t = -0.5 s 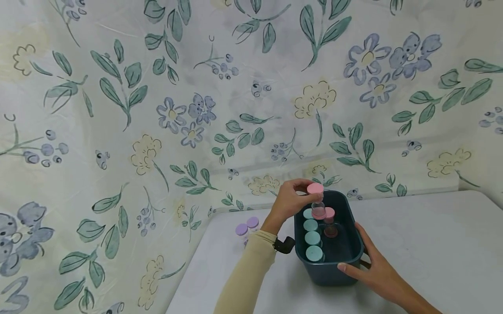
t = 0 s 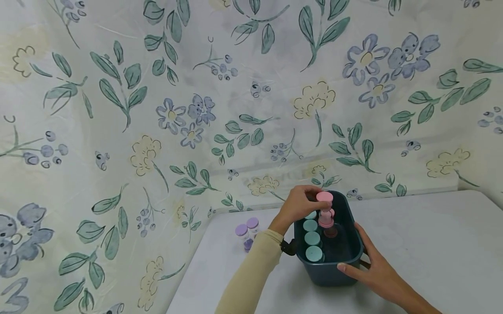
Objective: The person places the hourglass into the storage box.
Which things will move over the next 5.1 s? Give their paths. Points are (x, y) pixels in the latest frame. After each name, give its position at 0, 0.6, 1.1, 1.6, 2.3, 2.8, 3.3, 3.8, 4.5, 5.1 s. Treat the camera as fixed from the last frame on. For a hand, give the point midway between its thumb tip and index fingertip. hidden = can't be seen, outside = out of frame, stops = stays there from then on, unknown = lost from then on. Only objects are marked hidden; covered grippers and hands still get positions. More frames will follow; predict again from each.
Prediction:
pink hourglass: (325, 209) (331, 210) (333, 221) (332, 229) (330, 235) stops
left hand: (313, 198) (318, 198) (321, 210) (318, 218) (317, 223) (316, 222) (315, 209) (277, 199) (222, 211) (224, 224)

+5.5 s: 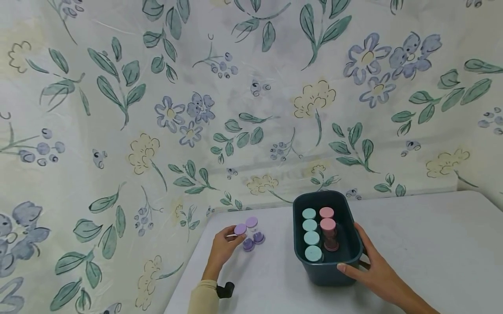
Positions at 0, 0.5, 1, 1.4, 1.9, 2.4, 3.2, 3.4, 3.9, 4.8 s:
purple hourglass: (244, 237) (244, 238) (243, 237) (246, 232) (252, 224) (261, 217) (268, 212) (271, 210) (286, 202) (325, 212)
left hand: (230, 229) (230, 229) (228, 226) (232, 220) (238, 214) (247, 206) (253, 201) (256, 199) (272, 190) (311, 199)

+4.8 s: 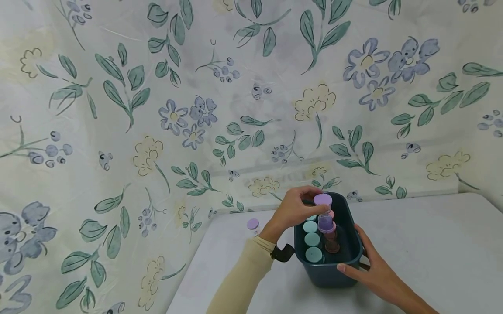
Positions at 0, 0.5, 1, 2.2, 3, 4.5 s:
purple hourglass: (325, 213) (332, 224) (332, 234) (335, 248) stops
left hand: (311, 200) (320, 213) (320, 222) (320, 240) (293, 210) (244, 223)

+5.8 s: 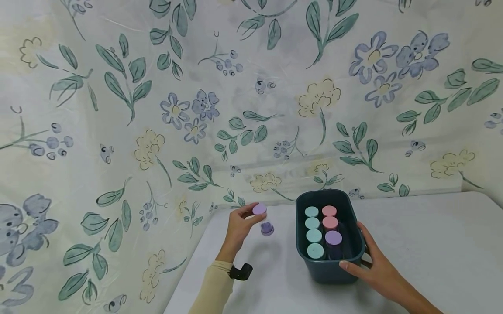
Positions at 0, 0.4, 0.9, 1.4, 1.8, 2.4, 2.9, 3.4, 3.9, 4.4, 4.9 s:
purple hourglass: (263, 220) (270, 213) (288, 206) (312, 210) (327, 223) (339, 242) (341, 250) (337, 251) (335, 252) stops
left hand: (250, 208) (256, 202) (275, 195) (298, 196) (314, 210) (327, 232) (329, 244) (324, 245) (322, 247) (319, 250) (320, 251)

